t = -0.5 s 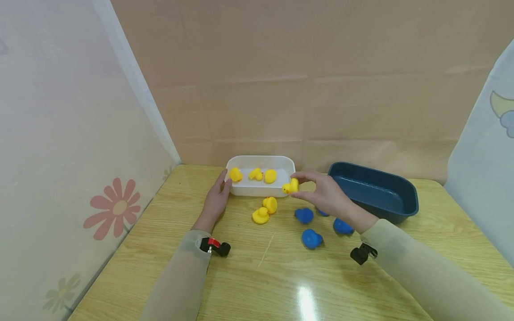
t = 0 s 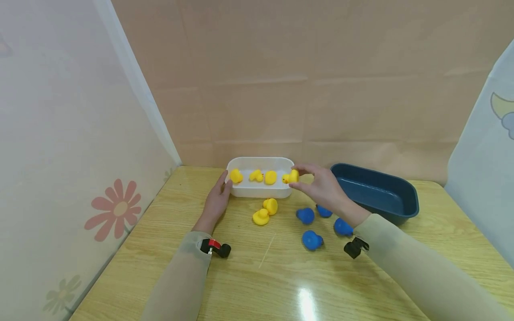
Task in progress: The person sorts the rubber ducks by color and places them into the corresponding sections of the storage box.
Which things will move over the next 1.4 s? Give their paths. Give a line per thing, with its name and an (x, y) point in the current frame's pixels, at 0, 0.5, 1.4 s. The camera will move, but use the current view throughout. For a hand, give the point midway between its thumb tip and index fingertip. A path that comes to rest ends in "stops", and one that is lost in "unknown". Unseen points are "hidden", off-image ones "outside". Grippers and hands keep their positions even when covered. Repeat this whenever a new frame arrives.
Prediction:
yellow rubber duck: (291, 177) (290, 171) (290, 165)
right hand: (296, 177) (294, 172) (294, 166)

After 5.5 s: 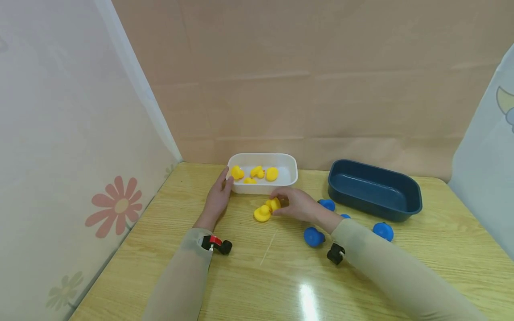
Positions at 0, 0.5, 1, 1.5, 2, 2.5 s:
yellow rubber duck: (273, 204) (274, 205) (274, 198) (278, 187) (282, 177) (284, 171)
right hand: (275, 208) (276, 208) (279, 201) (283, 190) (285, 180) (287, 173)

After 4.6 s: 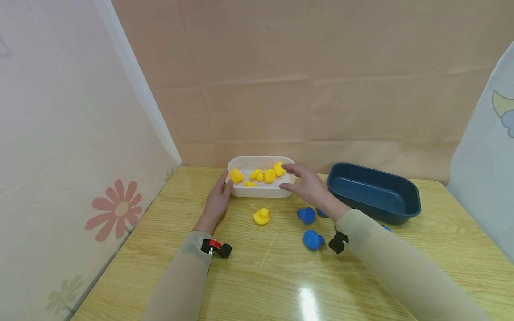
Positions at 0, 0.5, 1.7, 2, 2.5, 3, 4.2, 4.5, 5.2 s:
yellow rubber duck: (262, 217) (262, 217) (262, 217) (262, 217) (262, 217) (262, 217) (264, 215) (265, 210) (272, 190)
right hand: (285, 176) (275, 186) (262, 211) (262, 213) (263, 216) (264, 216) (266, 215) (267, 211) (275, 190)

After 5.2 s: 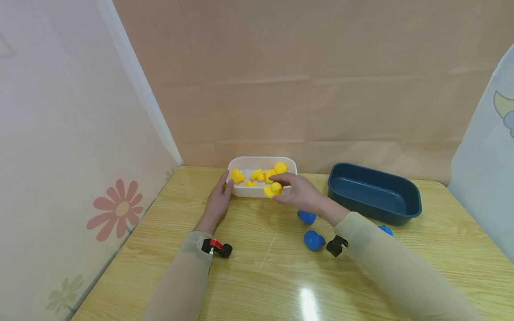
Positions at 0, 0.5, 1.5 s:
yellow rubber duck: (272, 190) (276, 176) (279, 170)
right hand: (275, 190) (278, 176) (282, 171)

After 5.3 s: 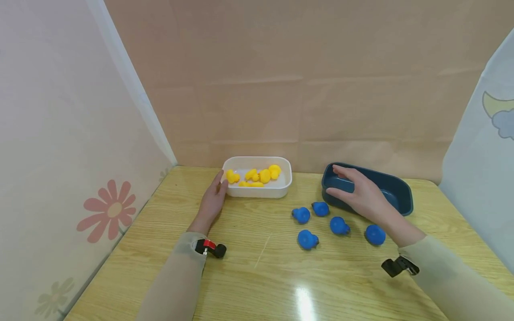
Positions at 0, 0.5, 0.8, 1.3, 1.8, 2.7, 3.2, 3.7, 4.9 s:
dark blue plastic bin: (367, 191) (367, 191) (367, 191) (367, 191) (367, 191) (370, 191) (370, 192) (367, 190) (351, 185)
left hand: (226, 176) (226, 175) (226, 175) (225, 173) (227, 173) (260, 175) (280, 184) (293, 193) (306, 210)
right hand: (336, 179) (355, 184) (366, 188) (384, 191) (405, 192) (413, 198) (415, 200) (412, 197) (389, 185)

